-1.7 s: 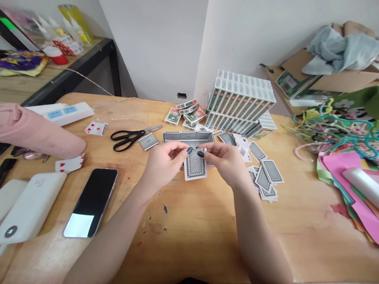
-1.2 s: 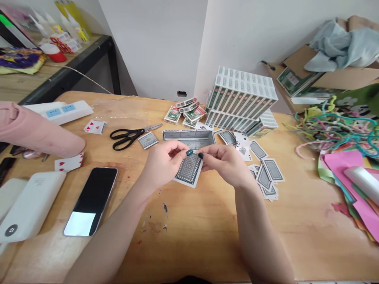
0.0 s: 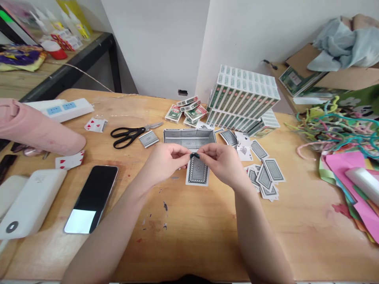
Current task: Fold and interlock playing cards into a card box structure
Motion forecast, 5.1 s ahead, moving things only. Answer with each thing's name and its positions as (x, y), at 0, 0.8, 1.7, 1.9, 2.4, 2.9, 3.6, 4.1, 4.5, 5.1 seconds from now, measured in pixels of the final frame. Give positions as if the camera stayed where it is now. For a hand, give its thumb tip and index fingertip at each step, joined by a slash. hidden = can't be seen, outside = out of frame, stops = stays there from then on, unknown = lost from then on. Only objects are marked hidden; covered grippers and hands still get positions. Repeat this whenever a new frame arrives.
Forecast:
box woven from playing cards: (190, 142) (190, 142) (190, 142) (190, 142) (190, 142) (190, 142) (190, 142) (190, 142) (191, 144) (201, 163)
queen of clubs playing card: (198, 170) (190, 165) (190, 159) (191, 163) (200, 171) (192, 172) (191, 174) (192, 174) (194, 171) (200, 151)
left hand: (192, 157)/(193, 159) (184, 149)/(184, 153) (189, 151)/(190, 152) (189, 154)/(190, 156) (182, 151)/(185, 152) (188, 157)/(190, 161) (189, 158)/(191, 161) (188, 161)/(192, 164) (196, 163)/(195, 169) (200, 150)/(202, 146)
right hand: (199, 156)/(196, 158) (200, 153)/(199, 155) (198, 152)/(198, 150) (196, 154)/(193, 151) (202, 162)/(209, 159) (198, 171)/(209, 180) (195, 170)/(204, 174) (196, 168)/(195, 170) (196, 169)/(196, 172) (213, 147)/(214, 149)

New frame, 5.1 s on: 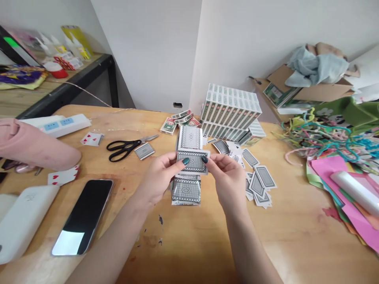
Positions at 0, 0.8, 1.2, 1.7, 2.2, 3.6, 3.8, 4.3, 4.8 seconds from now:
box woven from playing cards: (188, 175) (181, 161) (177, 159) (166, 153) (170, 155) (167, 150) (167, 150) (163, 149) (168, 149)
queen of clubs playing card: (193, 162) (184, 167) (179, 165) (174, 163) (175, 164) (175, 163) (174, 164) (172, 166) (170, 167)
left hand: (192, 161)/(194, 157) (193, 161)/(188, 155) (188, 158)/(183, 152) (182, 156)/(175, 151) (181, 156)/(175, 151) (172, 154)/(168, 152) (167, 156)/(167, 149) (166, 161)/(161, 151) (157, 156)/(161, 154)
right hand: (205, 158)/(206, 160) (196, 161)/(198, 168) (195, 159)/(196, 162) (190, 167)/(188, 155) (190, 167)/(186, 158) (188, 167)/(186, 160) (187, 170)/(184, 162) (185, 172)/(181, 167) (183, 173)/(178, 167)

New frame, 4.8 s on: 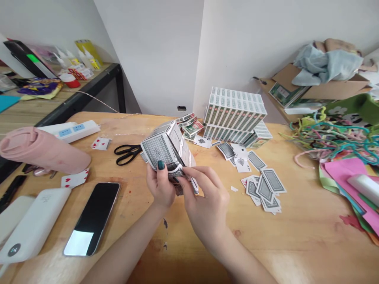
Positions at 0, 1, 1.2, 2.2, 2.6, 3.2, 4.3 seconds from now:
box woven from playing cards: (172, 154) (191, 149) (195, 151) (207, 172) (209, 174) (213, 173) (213, 175)
queen of clubs playing card: (174, 170) (175, 172) (179, 170) (183, 168) (187, 169) (188, 167) (190, 172)
right hand: (187, 176)/(182, 171) (181, 178)/(175, 177) (184, 175)/(178, 177) (216, 156)/(216, 151) (218, 157)/(217, 151) (221, 155)/(219, 150) (219, 155)/(220, 150)

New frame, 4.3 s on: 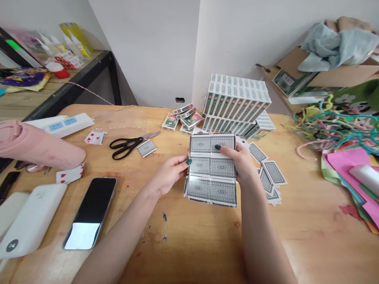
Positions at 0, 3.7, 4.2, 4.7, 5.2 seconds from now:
box woven from playing cards: (212, 169) hidden (200, 175) (196, 181) (193, 182)
queen of clubs playing card: (188, 166) (179, 158) (177, 154) (178, 147) (195, 143)
left hand: (196, 163)/(199, 160) (175, 153)/(173, 142) (171, 148)/(168, 148) (174, 147)/(176, 140) (175, 150)/(180, 154)

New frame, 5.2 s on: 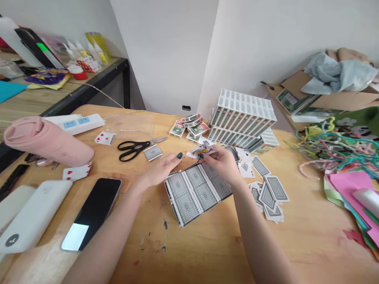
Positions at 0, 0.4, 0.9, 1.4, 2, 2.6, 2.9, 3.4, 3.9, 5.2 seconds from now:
box woven from playing cards: (197, 191) (201, 201) (210, 216) (190, 170) (190, 169) (189, 170) (191, 170) (192, 174) (189, 173) (172, 174)
queen of clubs playing card: (202, 152) (215, 149) (226, 144) (228, 164) (222, 166) (219, 167) (219, 166) (221, 169) (217, 170) (201, 172)
left hand: (182, 157)/(186, 161) (191, 162)/(196, 183) (201, 187)/(202, 182) (190, 153)/(188, 154) (188, 150)/(188, 153) (185, 151)/(192, 156) (188, 151)/(199, 156) (190, 154)/(198, 160) (186, 152)/(199, 152) (206, 169)/(206, 167)
right hand: (203, 156)/(203, 154) (214, 154)/(214, 152) (220, 149)/(219, 148) (219, 167)/(217, 169) (207, 168)/(210, 175) (204, 165)/(208, 179) (204, 165)/(211, 181) (207, 168)/(214, 186) (202, 168)/(208, 184) (201, 178)/(201, 166)

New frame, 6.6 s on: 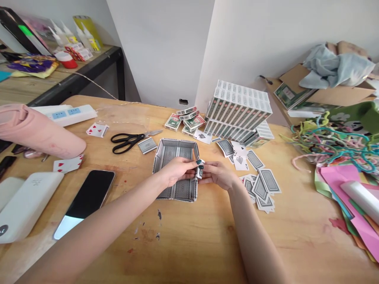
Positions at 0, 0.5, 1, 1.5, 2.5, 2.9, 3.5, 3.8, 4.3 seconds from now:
right hand: (200, 167)/(197, 168) (198, 167)/(198, 169) (197, 169)/(199, 170) (199, 169)/(198, 172) (199, 171)/(200, 174) (199, 170)/(201, 174) (202, 170)/(206, 165) (205, 172)/(206, 170) (206, 175)/(208, 174)

